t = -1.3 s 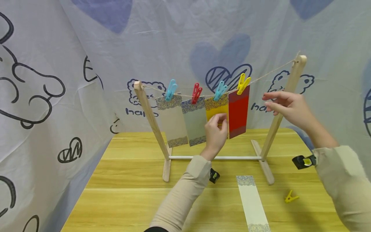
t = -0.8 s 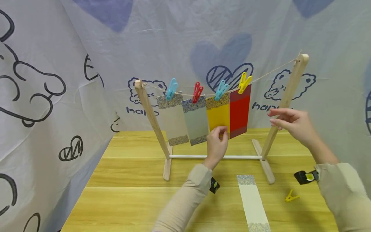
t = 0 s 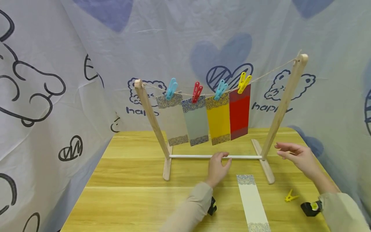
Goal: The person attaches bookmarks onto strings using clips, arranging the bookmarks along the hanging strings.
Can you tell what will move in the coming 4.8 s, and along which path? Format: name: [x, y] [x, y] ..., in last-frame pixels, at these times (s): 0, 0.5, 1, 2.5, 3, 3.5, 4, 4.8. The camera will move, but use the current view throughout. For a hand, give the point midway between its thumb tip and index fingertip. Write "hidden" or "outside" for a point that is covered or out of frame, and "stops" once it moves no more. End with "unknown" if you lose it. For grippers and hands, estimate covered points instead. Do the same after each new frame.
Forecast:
yellow plastic clip: [290, 197] [290, 197] [290, 197] [290, 196] [288, 194] [286, 194] [286, 194] [284, 191]
left hand: [227, 154] [237, 167] [243, 177] [244, 186] [244, 185] [242, 184] [241, 185] [239, 186]
right hand: [271, 147] [276, 169] [279, 181] [279, 188] [279, 188] [279, 188] [278, 188] [277, 185]

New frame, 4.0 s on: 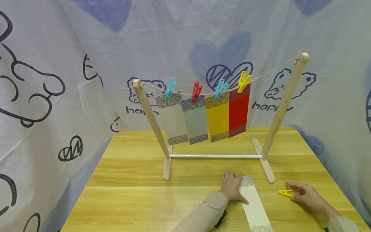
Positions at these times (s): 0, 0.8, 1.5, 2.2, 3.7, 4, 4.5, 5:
cream bookmark with patterned ends: [254, 205] [254, 205] [254, 202] [256, 192] [265, 146] [265, 138] [268, 128] [266, 124]
yellow plastic clip: [286, 193] [284, 191] [283, 185] [293, 163] [321, 98] [320, 80] [304, 60] [284, 59]
left hand: [241, 184] [239, 185] [239, 175] [245, 162] [253, 121] [254, 113] [255, 105] [254, 101]
right hand: [279, 187] [278, 184] [279, 180] [291, 161] [321, 97] [320, 81] [306, 60] [284, 57]

